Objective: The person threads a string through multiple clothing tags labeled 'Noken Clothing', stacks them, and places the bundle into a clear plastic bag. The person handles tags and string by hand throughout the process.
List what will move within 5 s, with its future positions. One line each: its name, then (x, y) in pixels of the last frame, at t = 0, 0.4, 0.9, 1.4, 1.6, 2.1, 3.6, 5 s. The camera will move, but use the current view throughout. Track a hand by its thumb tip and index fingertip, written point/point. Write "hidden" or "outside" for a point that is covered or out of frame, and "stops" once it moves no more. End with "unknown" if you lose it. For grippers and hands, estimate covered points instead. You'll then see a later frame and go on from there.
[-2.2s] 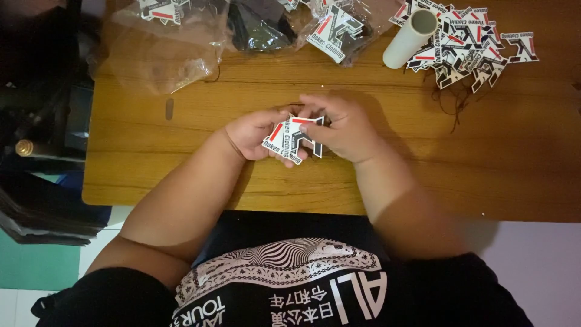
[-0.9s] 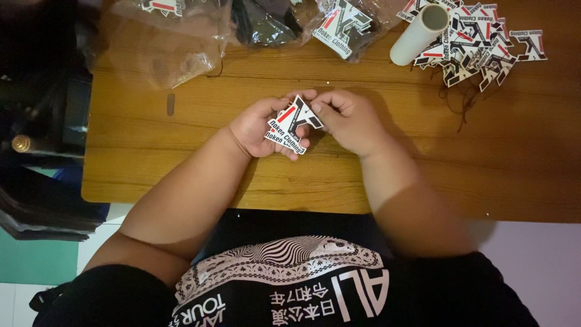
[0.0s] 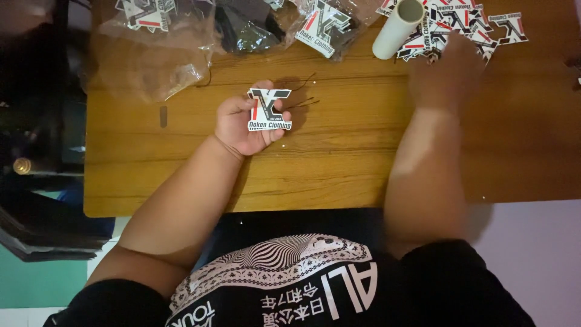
stack of Noken Clothing tags: (269, 111) (271, 115) (270, 116) (271, 114) (272, 115) (278, 135) (282, 137) (285, 145)
Noken Clothing tag with string: hidden hidden (441, 30) (445, 36) (408, 62) (297, 132) (289, 127) (293, 135)
left hand: (255, 105)/(268, 87) (252, 105)/(272, 91) (247, 105)/(271, 92) (246, 102)/(274, 91) (246, 102)/(274, 91) (268, 113)/(296, 113) (281, 133)/(294, 109) (280, 117)/(307, 118)
right hand: (426, 59)/(440, 49) (415, 46)/(426, 63) (436, 46)/(431, 45) (481, 35)/(478, 28) (434, 36)/(429, 34) (297, 124)/(295, 106) (315, 127)/(321, 127) (328, 90)/(328, 94)

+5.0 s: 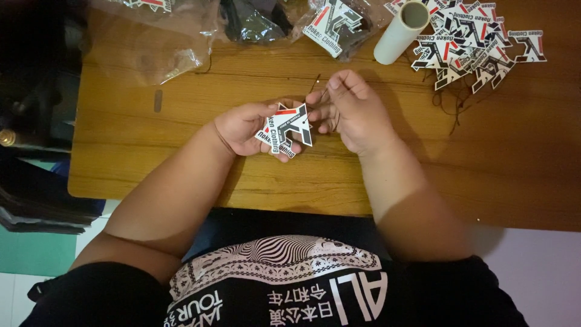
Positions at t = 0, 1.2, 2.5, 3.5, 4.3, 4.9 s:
stack of Noken Clothing tags: (281, 134) (277, 136) (272, 122) (277, 123) (281, 132) (272, 148)
Noken Clothing tag with string: (289, 125) (281, 128) (272, 121) (277, 122) (278, 130) hidden
Noken Clothing tag with string: hidden hidden hidden (472, 25) (303, 132) (273, 143)
left hand: (278, 104)/(306, 108) (264, 115)/(296, 111) (269, 97)/(283, 99) (274, 98)/(289, 100) (275, 104)/(300, 109) (271, 119)/(294, 130)
right hand: (331, 80)/(330, 86) (327, 85)/(322, 89) (448, 51)/(437, 47) (472, 47)/(482, 49) (310, 128)/(312, 117) (276, 140)/(276, 125)

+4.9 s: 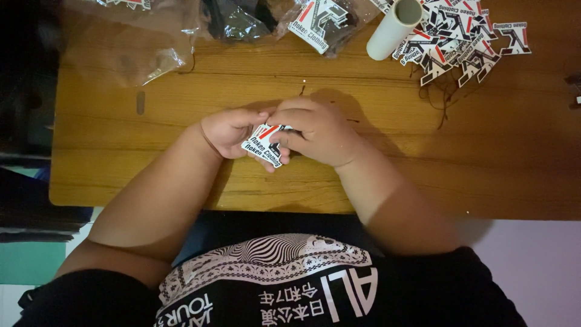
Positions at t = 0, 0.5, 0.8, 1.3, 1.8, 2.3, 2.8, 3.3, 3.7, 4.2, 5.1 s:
stack of Noken Clothing tags: (266, 145) (262, 136) (262, 137) (263, 131) (266, 129) (267, 129) (266, 127) (265, 131) (265, 136) (260, 137) (264, 128)
Noken Clothing tag with string: (267, 141) (264, 133) (264, 134) (263, 131) (266, 128) (267, 128) (266, 126) (265, 130) (262, 137) hidden hidden
Noken Clothing tag with string: hidden hidden hidden hidden hidden hidden (426, 52) (392, 74) (287, 121) (262, 131) (264, 127)
left hand: (264, 116)/(287, 127) (264, 109)/(282, 111) (265, 107)/(280, 115) (261, 102)/(268, 112) (269, 107)/(284, 105) (271, 106)/(284, 106) (270, 103)/(284, 105) (270, 107)/(284, 107) (272, 106)/(290, 108) (262, 104)/(279, 116) (263, 105)/(277, 103)
right hand: (270, 137)/(270, 122) (296, 117)/(291, 113) (293, 109)/(287, 109) (357, 66)/(345, 73) (409, 54)/(436, 58) (417, 54)/(437, 57) (439, 52)/(438, 49) (426, 59)/(423, 64) (299, 106)/(297, 103) (278, 116)/(278, 111) (446, 66)/(451, 68)

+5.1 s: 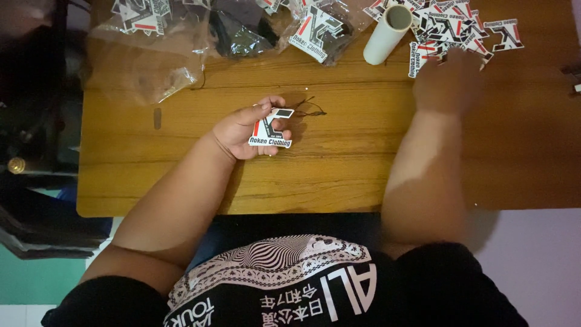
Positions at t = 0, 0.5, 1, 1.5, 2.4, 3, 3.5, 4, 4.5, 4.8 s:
Noken Clothing tag with string: hidden (441, 55) (475, 26) (341, 105) (273, 129) (271, 136) (267, 132) (272, 131) stops
left hand: (268, 107)/(281, 104) (276, 109)/(288, 107) (279, 111)/(289, 108) (275, 106)/(290, 104) (267, 121)/(289, 109) (265, 112)/(283, 116) (252, 98)/(278, 113) (268, 107)/(279, 111) (272, 106)/(283, 111) (273, 106)/(284, 111)
right hand: (440, 59)/(446, 61) (435, 61)/(452, 69) (505, 25)/(494, 30) (347, 87)/(345, 88) (296, 122)/(297, 114) (293, 119)/(288, 116) (321, 96)/(319, 95) (442, 43)/(429, 43) (400, 50)/(419, 46) (401, 58)/(410, 55)

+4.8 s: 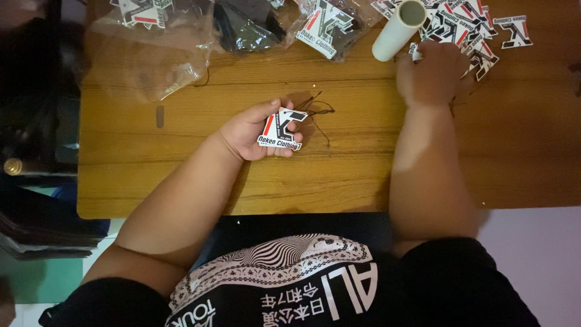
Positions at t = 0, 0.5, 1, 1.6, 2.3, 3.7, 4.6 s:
stack of Noken Clothing tags: (281, 129) (280, 130) (279, 131) (280, 132) (279, 130) (270, 145) (270, 141)
Noken Clothing tag with string: hidden hidden hidden hidden (460, 30) (273, 135) (277, 140)
left hand: (279, 103)/(290, 108) (279, 106)/(288, 110) (279, 106)/(287, 111) (279, 108)/(289, 112) (277, 104)/(288, 110) (271, 116)/(291, 120) (272, 126)/(282, 119)
right hand: (408, 53)/(417, 51) (435, 45)/(457, 51) (438, 53)/(451, 44) (450, 54)/(437, 59) (461, 73)/(467, 45) (293, 123)/(290, 125) (335, 85)/(326, 72)

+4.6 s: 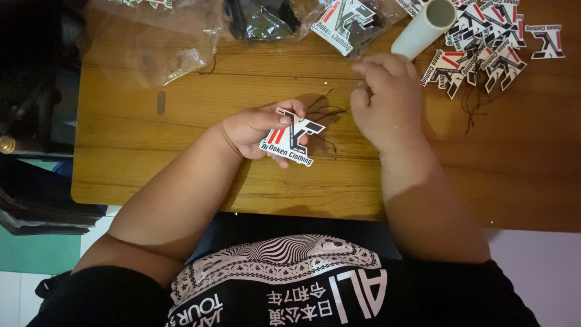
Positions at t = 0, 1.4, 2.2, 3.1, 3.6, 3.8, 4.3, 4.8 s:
stack of Noken Clothing tags: (285, 138) (287, 128) (290, 128) (288, 126) (297, 122) (297, 122) (294, 123) (288, 145)
Noken Clothing tag with string: (292, 137) (289, 128) (292, 128) (289, 126) (297, 122) (297, 122) (294, 123) hidden
Noken Clothing tag with string: (443, 70) (443, 70) (443, 70) (439, 67) (437, 73) (483, 39) (500, 52) (291, 146)
left hand: (289, 122)/(300, 116) (282, 127)/(299, 108) (287, 123)/(306, 104) (277, 116)/(299, 102) (289, 113)/(307, 100) (290, 113)/(306, 99) (289, 111)/(307, 99) (290, 126)/(312, 119)
right hand: (360, 84)/(352, 69) (282, 153)/(285, 101) (282, 149)/(289, 101) (448, 80)/(443, 65) (462, 65)/(452, 64) (510, 46)/(504, 45) (537, 59)/(514, 40) (302, 144)/(295, 142)

